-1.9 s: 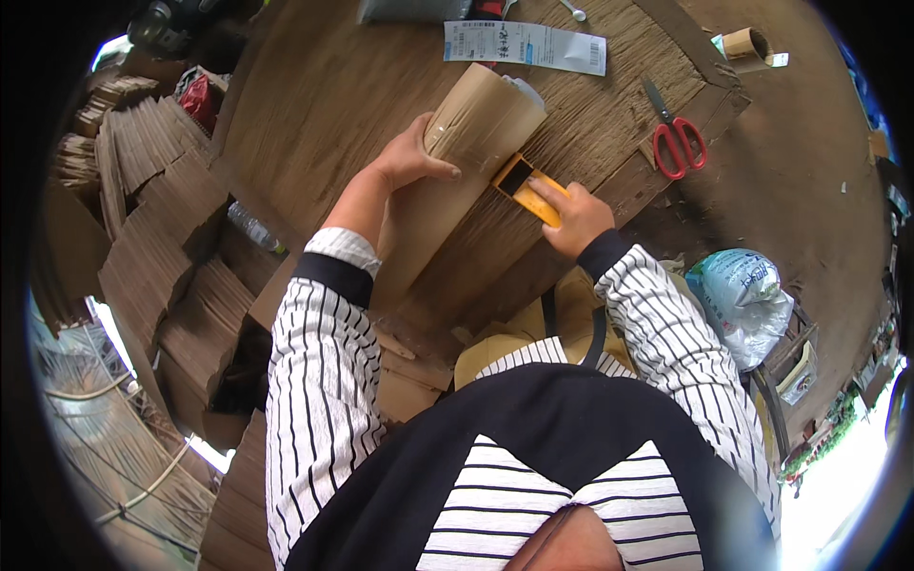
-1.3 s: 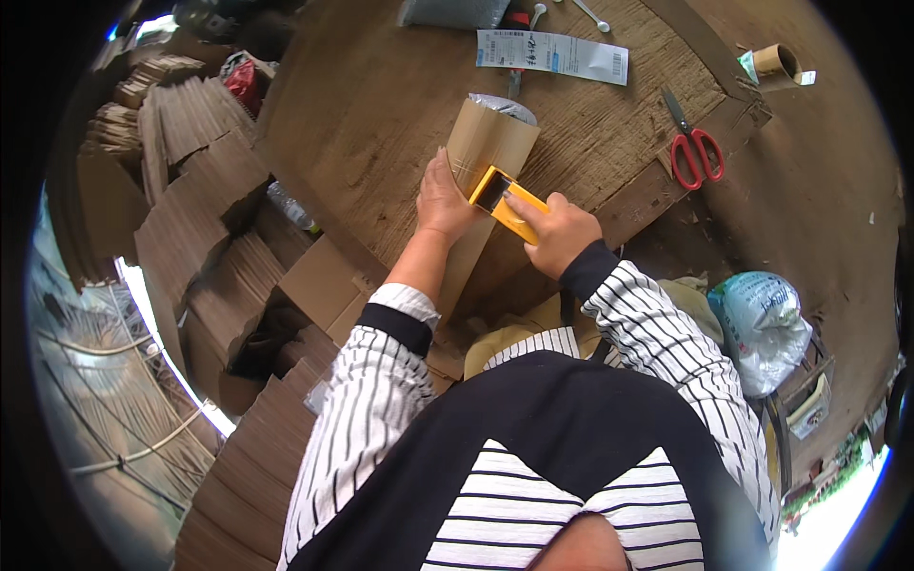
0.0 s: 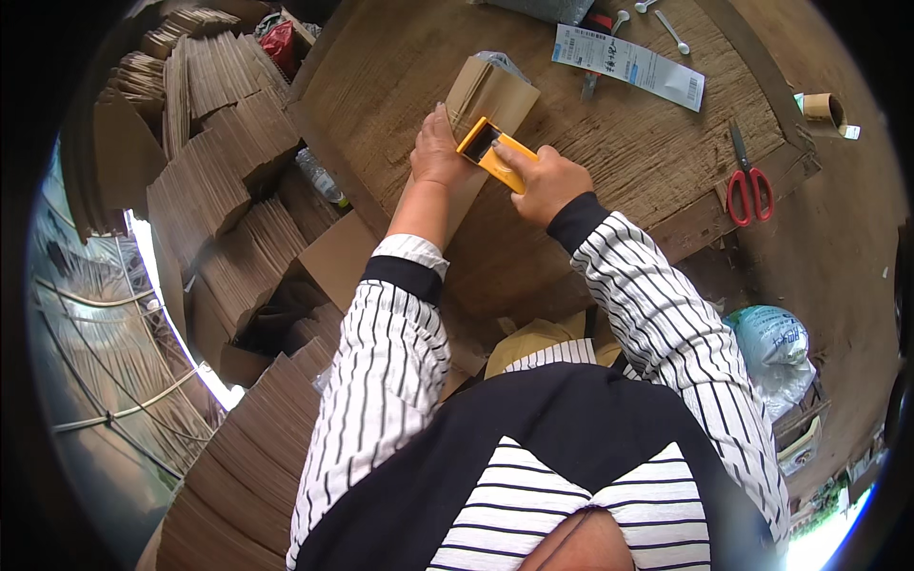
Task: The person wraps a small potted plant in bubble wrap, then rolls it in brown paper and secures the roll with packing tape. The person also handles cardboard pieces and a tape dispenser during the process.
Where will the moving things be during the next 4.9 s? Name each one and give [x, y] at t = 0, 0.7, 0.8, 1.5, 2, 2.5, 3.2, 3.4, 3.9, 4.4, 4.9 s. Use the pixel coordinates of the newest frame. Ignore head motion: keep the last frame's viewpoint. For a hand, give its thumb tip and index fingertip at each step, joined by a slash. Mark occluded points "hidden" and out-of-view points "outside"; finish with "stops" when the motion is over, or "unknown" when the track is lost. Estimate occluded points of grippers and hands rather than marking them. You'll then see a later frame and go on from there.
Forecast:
brown cardboard roll with bubble wrap inside: [460, 171] [457, 167] [449, 163] [511, 226] [497, 207] [493, 202] [461, 163] [460, 170] [468, 159] [461, 177] [474, 186]
yellow tape dispenser: [498, 154] [556, 174] [531, 157] [583, 246] [569, 252] [595, 234] [523, 191] [556, 217] [516, 176] [657, 192] [663, 189]
left hand: [484, 151]/[437, 103] [473, 146]/[442, 95] [460, 142]/[435, 95] [521, 213]/[513, 162] [519, 204]/[481, 149] [508, 193]/[480, 137] [474, 173]/[440, 116] [477, 173]/[443, 114] [476, 160]/[449, 102] [486, 163]/[449, 116] [506, 175]/[463, 134]
right hand: [518, 191]/[498, 146] [578, 204]/[560, 170] [553, 179]/[534, 151] [600, 285]/[590, 244] [591, 292]/[578, 246] [613, 266]/[599, 231] [546, 228]/[526, 187] [578, 254]/[560, 212] [529, 185]/[526, 167] [663, 197]/[658, 155] [678, 202]/[661, 159]

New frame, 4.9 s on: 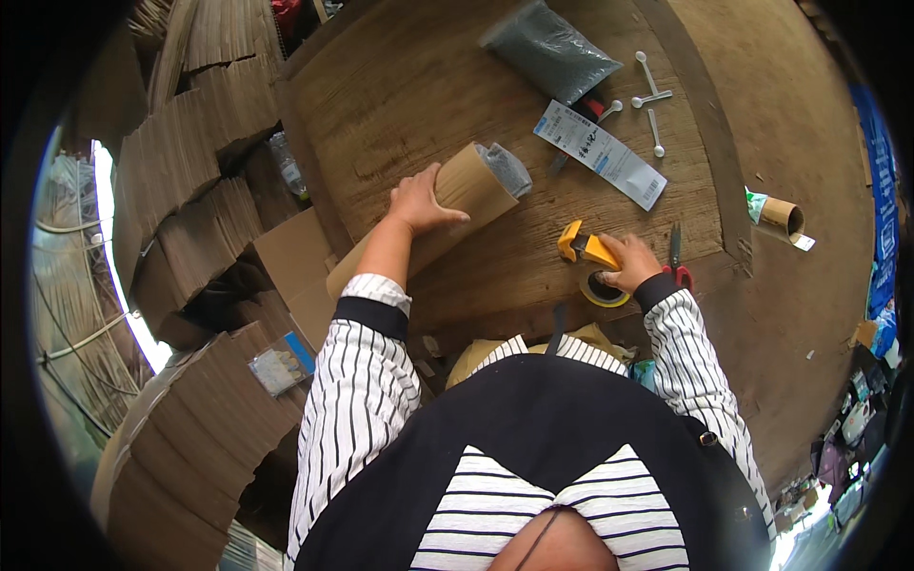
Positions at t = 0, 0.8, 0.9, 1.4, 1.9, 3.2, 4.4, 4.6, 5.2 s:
brown cardboard roll with bubble wrap inside: [433, 221] [440, 255] [446, 256] [483, 310] [510, 318] [511, 303] [529, 312] [525, 309] [477, 282]
left hand: [463, 220]/[436, 168] [466, 263]/[458, 195] [468, 267]/[463, 199] [514, 346]/[536, 283] [499, 339]/[532, 278] [515, 332]/[552, 276] [519, 325]/[550, 294] [522, 326]/[547, 295] [529, 317]/[562, 290]
right hand: [608, 277]/[605, 235] [499, 211]/[518, 189] [502, 218]/[524, 197] [584, 322]/[590, 306] [572, 305]/[568, 299] [553, 285]/[553, 292] [514, 337]/[563, 305] [512, 331]/[563, 297] [514, 314]/[558, 278]

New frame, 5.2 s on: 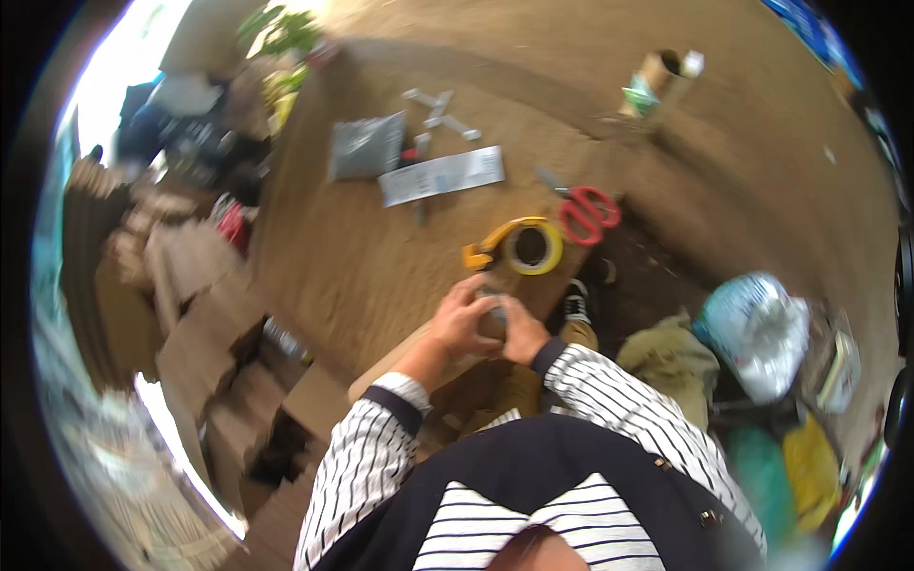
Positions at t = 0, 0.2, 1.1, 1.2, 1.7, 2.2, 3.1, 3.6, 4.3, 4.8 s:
brown cardboard roll with bubble wrap inside: [428, 343] [473, 331] [427, 362] [438, 353] [437, 320] [434, 344] [427, 326] [446, 297] [451, 301] [452, 310]
small square cardboard piece: hidden hidden hidden hidden [424, 466] [424, 466] [424, 466] [424, 466] [419, 458] [393, 502]
left hand: [494, 343]/[499, 299] [491, 341]/[492, 300] [481, 379]/[455, 352] [480, 409]/[459, 389] [501, 455]/[490, 449] [597, 449]/[590, 448] [519, 436]/[519, 436] [461, 440]/[467, 439] [441, 444]/[447, 443] [420, 498]/[423, 495]
right hand: [489, 351]/[502, 295] [485, 346]/[494, 293] [502, 332]/[503, 281] [511, 324]/[509, 274] [506, 287]/[501, 250] [482, 291]/[467, 256] [468, 270]/[466, 253] [493, 248]/[494, 225] [496, 257]/[500, 234] [500, 262]/[497, 237]

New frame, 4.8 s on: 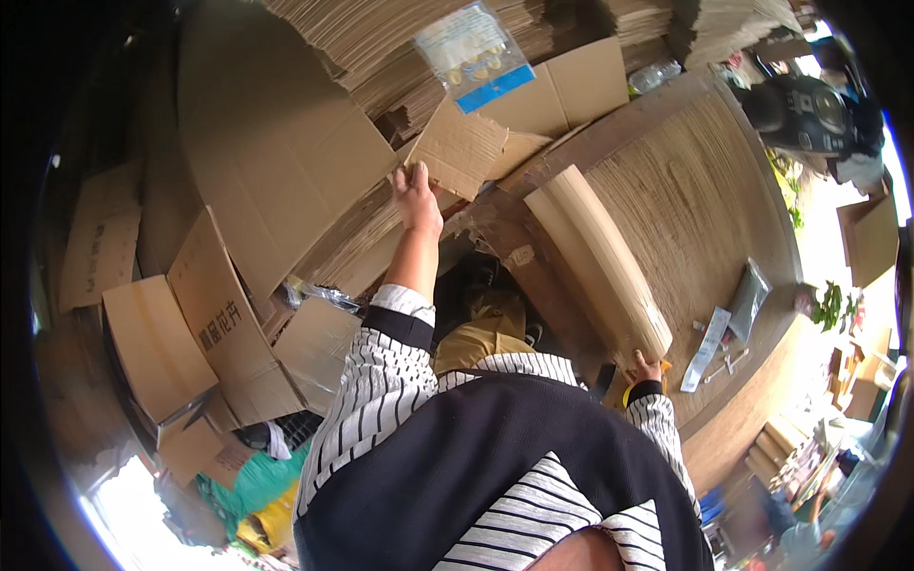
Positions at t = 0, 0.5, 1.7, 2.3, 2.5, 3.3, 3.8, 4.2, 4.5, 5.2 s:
brown cardboard roll with bubble wrap inside: [600, 264] [561, 233] [574, 245] [581, 271] [583, 269] [602, 248] [584, 233] [576, 239] [549, 195] [549, 195]
small square cardboard piece: [457, 147] [639, 290] [473, 206] [490, 169] [483, 182] [514, 280] [557, 365] [602, 399] [604, 363] [586, 332]
rectangular cardboard piece: [517, 151] [517, 151] [517, 151] [519, 154] [511, 164] [552, 282] [587, 301] [639, 341] [654, 367] [680, 386]
left hand: [419, 162]/[416, 161] [570, 263]/[569, 252] [432, 197]/[424, 190] [470, 158]/[470, 155] [458, 180]/[460, 168] [466, 278]/[467, 270] [496, 321]/[493, 287] [540, 347]/[547, 322] [540, 317]/[549, 291] [540, 291]/[544, 267]
right hand: [634, 348]/[643, 345] [614, 328]/[630, 319] [616, 337]/[632, 329] [622, 355]/[637, 346] [622, 353]/[636, 344] [629, 341]/[640, 335] [621, 327]/[633, 318] [646, 340]/[660, 326] [660, 353]/[652, 343] [680, 397]/[688, 386]

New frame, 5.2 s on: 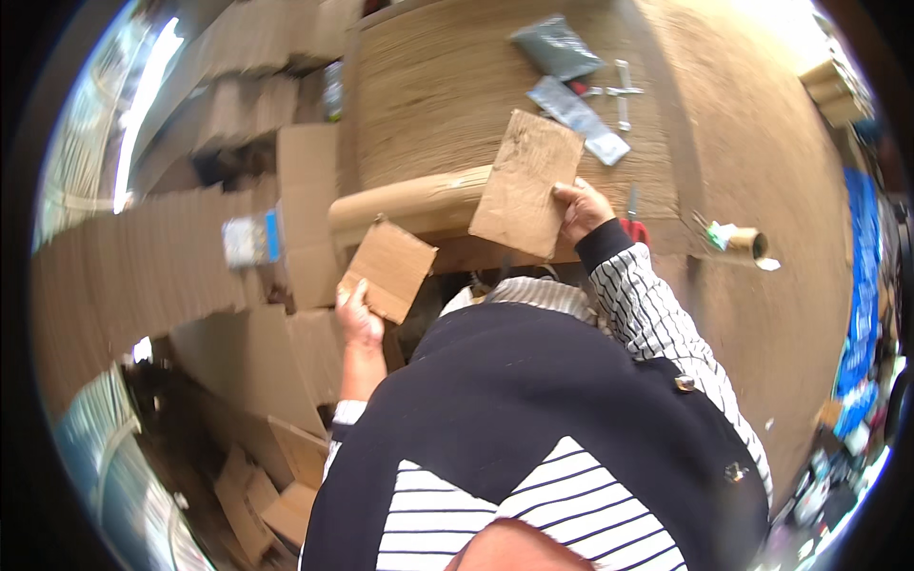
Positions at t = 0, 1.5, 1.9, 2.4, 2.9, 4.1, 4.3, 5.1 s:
small square cardboard piece: [388, 268] [583, 315] [561, 324] [460, 447] hidden hidden hidden hidden
rectangular cardboard piece: [527, 183] [639, 332] [608, 312] [617, 333] [594, 369] [604, 439] [617, 451] [619, 419]
left hand: [363, 282]/[357, 269] [597, 264]/[603, 272] [579, 300]/[579, 301] [616, 320]/[614, 318] [594, 356]/[597, 355] [644, 373]/[646, 363] [640, 428]/[626, 438] [603, 398]/[622, 396]
right hand: [561, 183]/[559, 166] [608, 350]/[613, 339] [558, 350]/[560, 351] [486, 448]/[481, 447] [508, 408]/[502, 409] [571, 459]/[597, 451] [588, 463]/[607, 461] [664, 434]/[669, 440]

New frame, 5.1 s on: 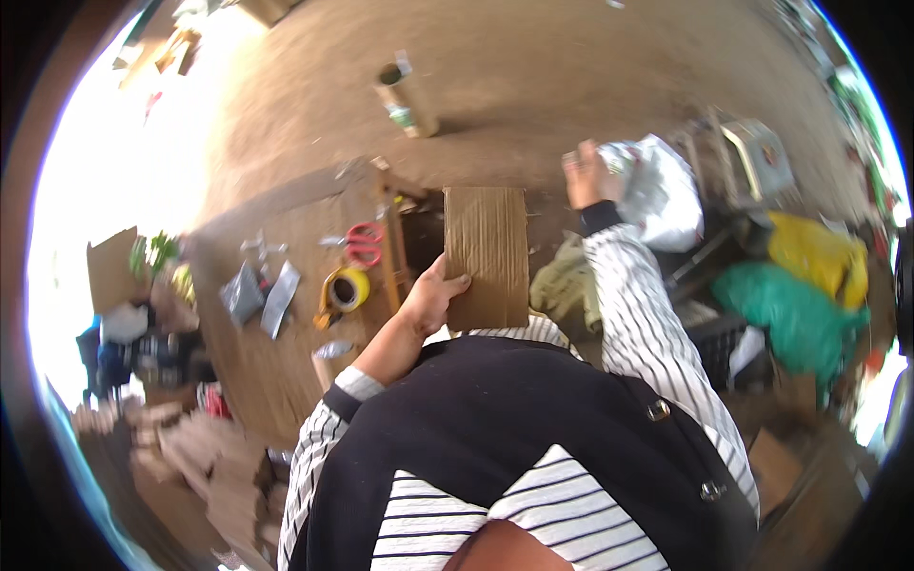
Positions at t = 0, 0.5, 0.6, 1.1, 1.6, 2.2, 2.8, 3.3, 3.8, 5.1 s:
rectangular cardboard piece: [486, 257] [409, 257] [392, 164] [363, 172] [347, 186] [325, 378] [326, 346] [328, 377] [321, 433] [422, 481]
left hand: [458, 284]/[463, 256] [411, 282]/[405, 263] [408, 293]/[405, 279] [421, 367]/[423, 360] [374, 359]/[378, 349] [316, 381]/[322, 364] [312, 359]/[318, 348] [318, 392]/[323, 386] [321, 449]/[318, 444] [430, 465]/[433, 459]
right hand: [531, 173]/[544, 161] [441, 257]/[438, 248] [432, 186]/[434, 177] [389, 169]/[397, 157] [387, 208]/[386, 202] [330, 348]/[313, 352] [320, 328]/[320, 327] [333, 364]/[330, 364] [332, 415]/[330, 416] [411, 462]/[412, 459]

